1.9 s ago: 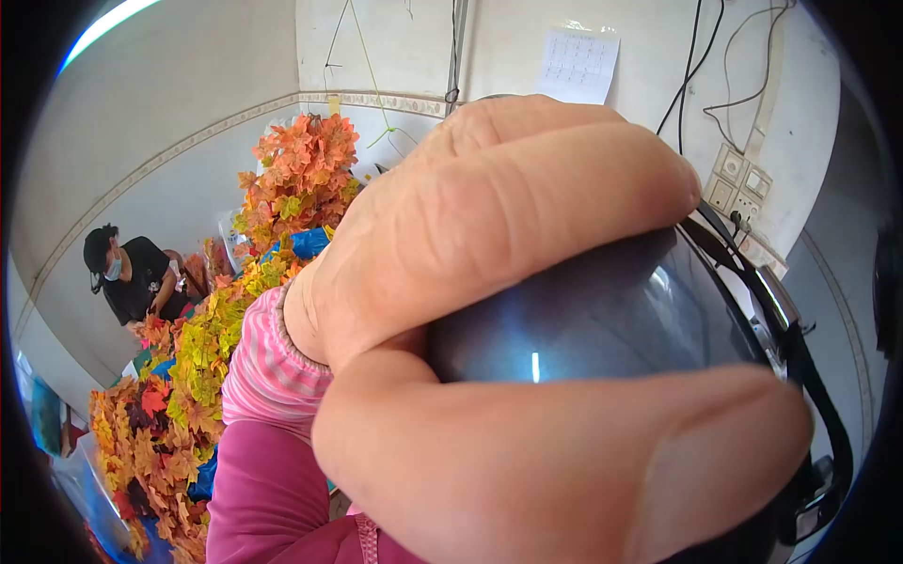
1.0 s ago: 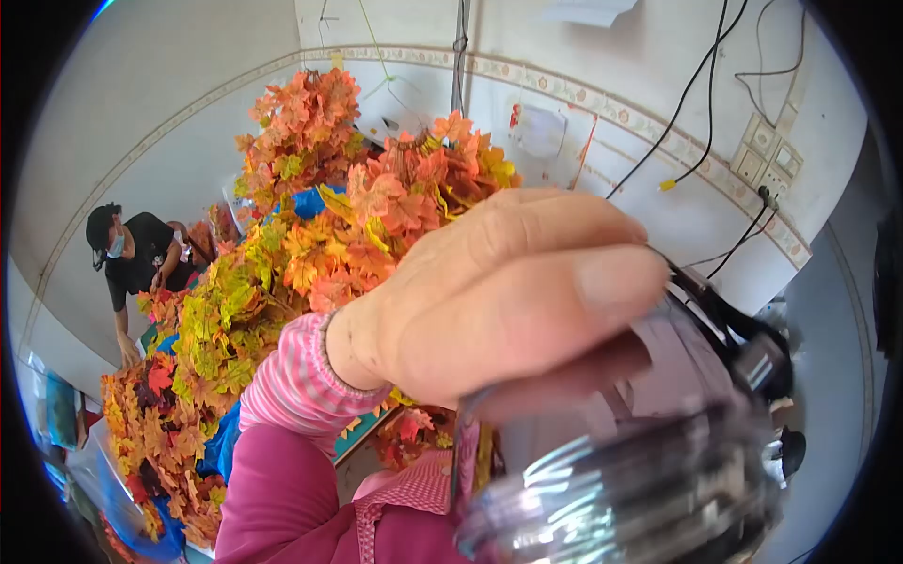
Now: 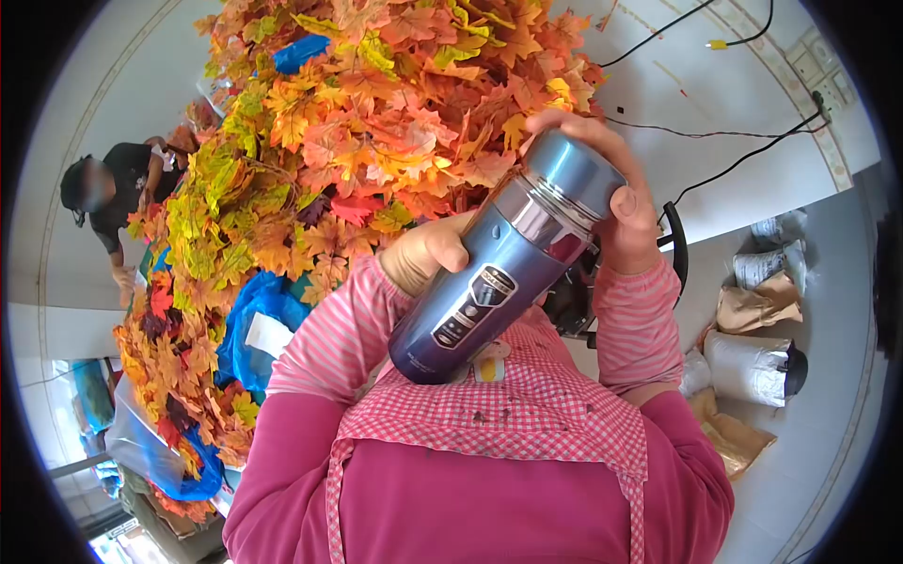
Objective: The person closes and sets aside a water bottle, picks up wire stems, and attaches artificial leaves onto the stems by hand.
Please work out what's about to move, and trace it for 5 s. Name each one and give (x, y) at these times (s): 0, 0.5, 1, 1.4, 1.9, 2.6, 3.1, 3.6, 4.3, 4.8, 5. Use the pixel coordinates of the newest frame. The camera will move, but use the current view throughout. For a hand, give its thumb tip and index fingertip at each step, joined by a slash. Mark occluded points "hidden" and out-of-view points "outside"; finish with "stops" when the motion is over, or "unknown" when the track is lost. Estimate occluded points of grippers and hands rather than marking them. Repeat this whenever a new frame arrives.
blue metal water bottle: (487, 282) (418, 271) (324, 352) (312, 328) (393, 318) (674, 64) (647, 36) (608, 14) (606, 4) (518, 18) (508, 22)
blue metal bottle lid: (574, 172) (408, 208) (299, 321) (242, 339) (329, 343) (713, 84) (676, 45) (630, 10) (634, 6) outside outside
white paper sheet: hidden hidden hidden hidden hidden hidden (525, 24) (525, 19) (559, 35) (540, 39) (537, 39)
bunch of orange artificial maple leaves: (430, 99) (430, 99) (430, 99) (430, 99) (430, 99) (452, 74) (455, 130) (455, 132) (457, 124) (447, 130) (444, 127)
left hand: (457, 266)/(539, 247) (479, 284)/(475, 190) (404, 339)/(453, 265) (414, 327)/(370, 254) (447, 329)/(420, 251) (617, 65)/(614, 57) (540, 65)/(528, 61) (509, 39)/(505, 35) (514, 43)/(507, 46) (520, 59)/(516, 62) (517, 59)/(513, 61)
right hand: (618, 199)/(556, 128) (502, 185)/(500, 137) (428, 261)/(410, 223) (377, 249)/(374, 231) (438, 308)/(445, 231) (692, 100)/(727, 105) (659, 71)/(687, 73) (612, 40)/(639, 38) (617, 22)/(638, 25) (526, 5)/(537, 9) (510, 7)/(520, 12)

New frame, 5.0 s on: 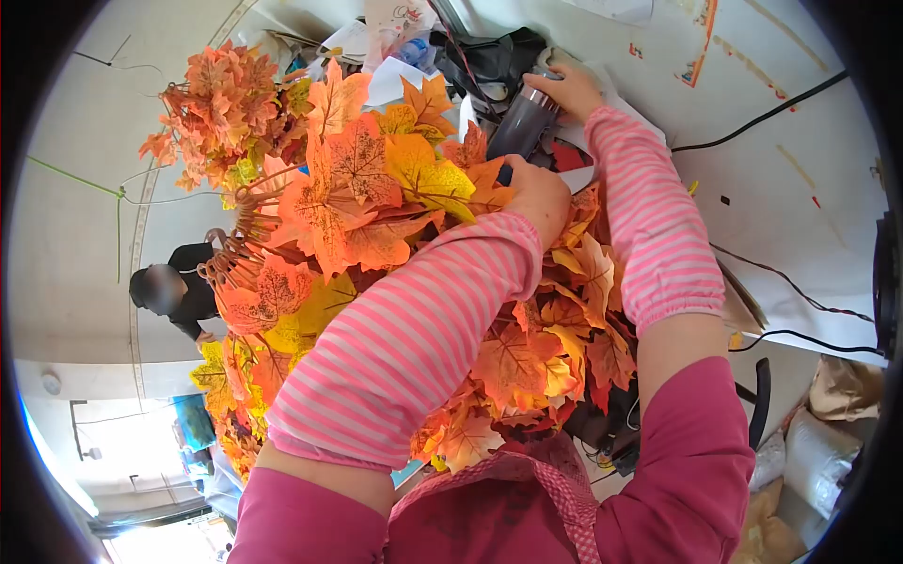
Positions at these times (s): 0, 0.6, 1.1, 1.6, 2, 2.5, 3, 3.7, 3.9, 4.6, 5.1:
blue metal water bottle: (521, 127) (511, 111) (511, 111) (511, 111) (511, 111) (511, 111) (511, 111) hidden hidden hidden hidden
blue metal bottle lid: (545, 82) (522, 81) (522, 81) (522, 81) (522, 81) (522, 81) (522, 81) hidden hidden hidden hidden
white paper sheet: (569, 179) (556, 118) (545, 77) (550, 60) (524, 38) (505, 24) (493, 50) (500, 53) (500, 53) hidden hidden
bunch of orange artificial maple leaves: (473, 282) (487, 271) (485, 262) (482, 260) (486, 261) (484, 260) (488, 261) (501, 251) (355, 380) stops
left hand: (547, 203)/(544, 201) (515, 147)/(513, 141) (537, 155)/(520, 126) (532, 168)/(519, 144) (524, 169)/(518, 149) (525, 173)/(519, 156) (527, 173)/(521, 157) (574, 155)/(558, 132) (658, 189)/(645, 149) outside outside
right hand: (526, 78)/(551, 71) (561, 141)/(554, 143) (645, 90)/(643, 80) (632, 99)/(626, 86) (613, 55)/(600, 37) (600, 24)/(587, 7) (582, 59)/(580, 48) (632, 65)/(632, 62) (645, 81)/(641, 82) (538, 533)/(527, 500) (304, 502)/(301, 493)

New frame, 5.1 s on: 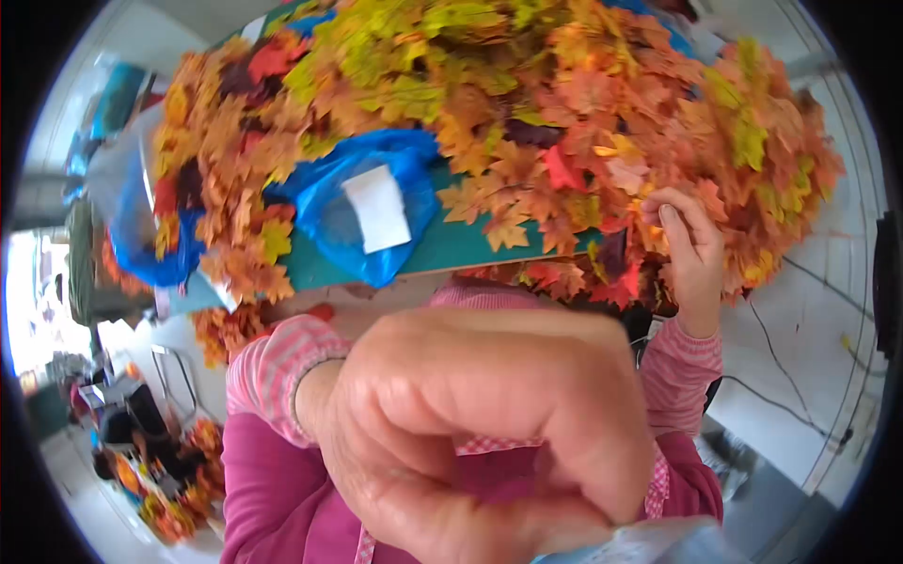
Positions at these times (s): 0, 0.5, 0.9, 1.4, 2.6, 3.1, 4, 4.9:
left hand: outside/(589, 538) (255, 561)/(284, 561) outside/(354, 559) outside/(467, 558) (588, 531)/(577, 518) (573, 518)/(558, 509) (476, 539)/(455, 554) outside
right hand: (667, 212)/(654, 197) (457, 231)/(449, 224) (447, 244)/(440, 238) (631, 477)/(598, 456) (774, 495)/(746, 484) (787, 486)/(755, 474) unknown

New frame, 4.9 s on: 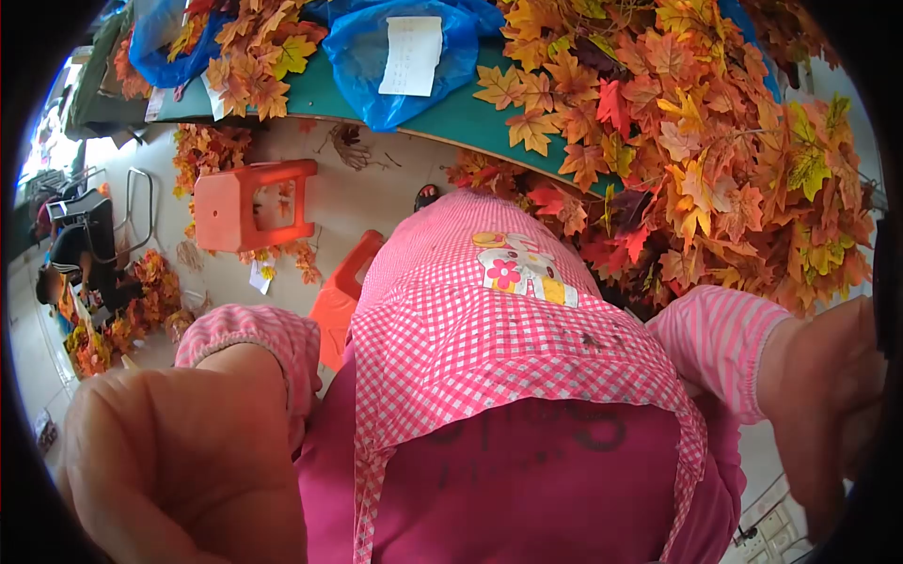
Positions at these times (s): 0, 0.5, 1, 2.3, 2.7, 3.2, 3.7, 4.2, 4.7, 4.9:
long brown wire stem: hidden hidden hidden (655, 18) (284, 217) (232, 441) (179, 271) (190, 220) (226, 294) (233, 225)

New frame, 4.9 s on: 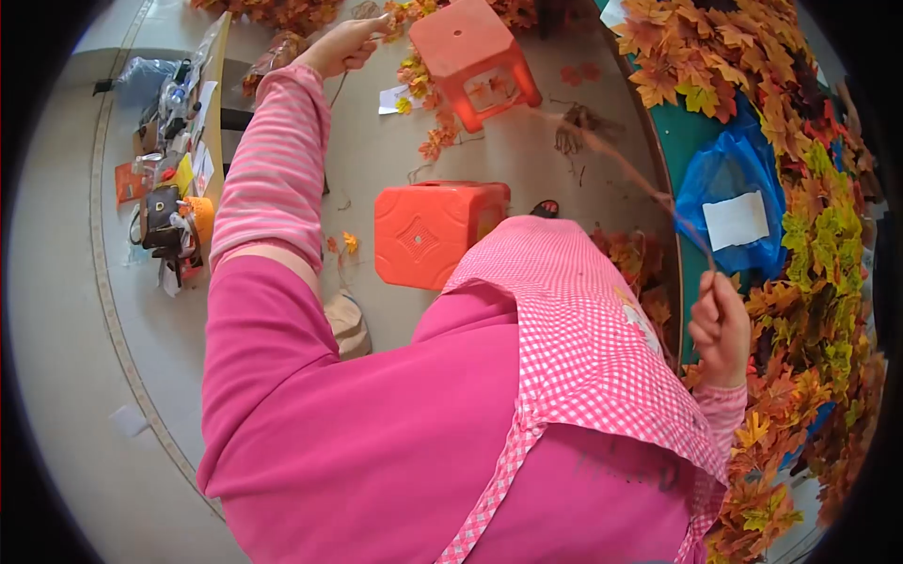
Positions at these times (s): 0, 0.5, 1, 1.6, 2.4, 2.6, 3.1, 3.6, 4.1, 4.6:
long brown wire stem: (607, 148) (630, 146) (595, 198) (605, 205) (669, 306) (567, 204) (650, 297) (656, 233) (631, 191) (547, 158)
left hand: (387, 20)/(394, 34) (574, 224)/(601, 188) (575, 152)/(603, 153) (609, 151)/(617, 173) (410, 73)/(416, 71) (371, 63)/(377, 61) (401, 85)/(402, 82) (633, 238)/(634, 238) (602, 168)/(600, 166) (474, 33)/(478, 36)
right hand: (719, 276)/(706, 287) (639, 150)/(624, 155) (611, 156)/(579, 165) (597, 180)/(576, 205) (772, 286)/(760, 260) (766, 343)/(760, 319) (741, 299)/(727, 277) (702, 208)/(674, 195) (649, 203)/(640, 211) (641, 257)/(641, 251)

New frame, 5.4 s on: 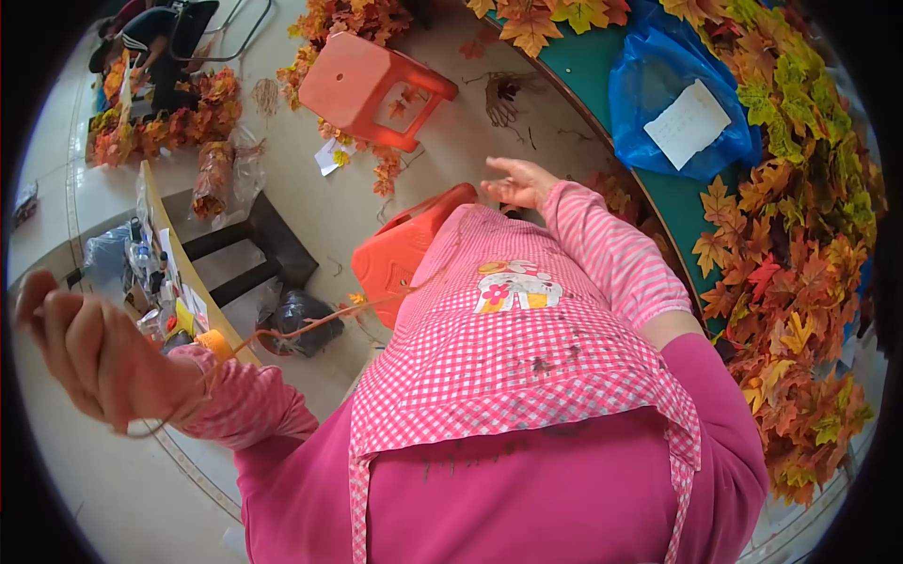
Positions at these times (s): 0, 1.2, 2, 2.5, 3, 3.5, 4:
long brown wire stem: (346, 310) hidden (483, 188) (478, 181) (520, 208) (495, 177) (492, 192)
left hand: (60, 294)/(50, 241) (508, 181)/(515, 205) (425, 141)/(428, 152) (368, 119)/(384, 112) (513, 230)/(516, 217) (486, 196)/(503, 187) (460, 173)/(476, 166)
right hand: (496, 153)/(491, 165) (487, 267)/(476, 268) (576, 265)/(575, 258) (581, 253)/(577, 250) (552, 190)/(531, 201) (526, 216)/(517, 208) (525, 221)/(516, 213)

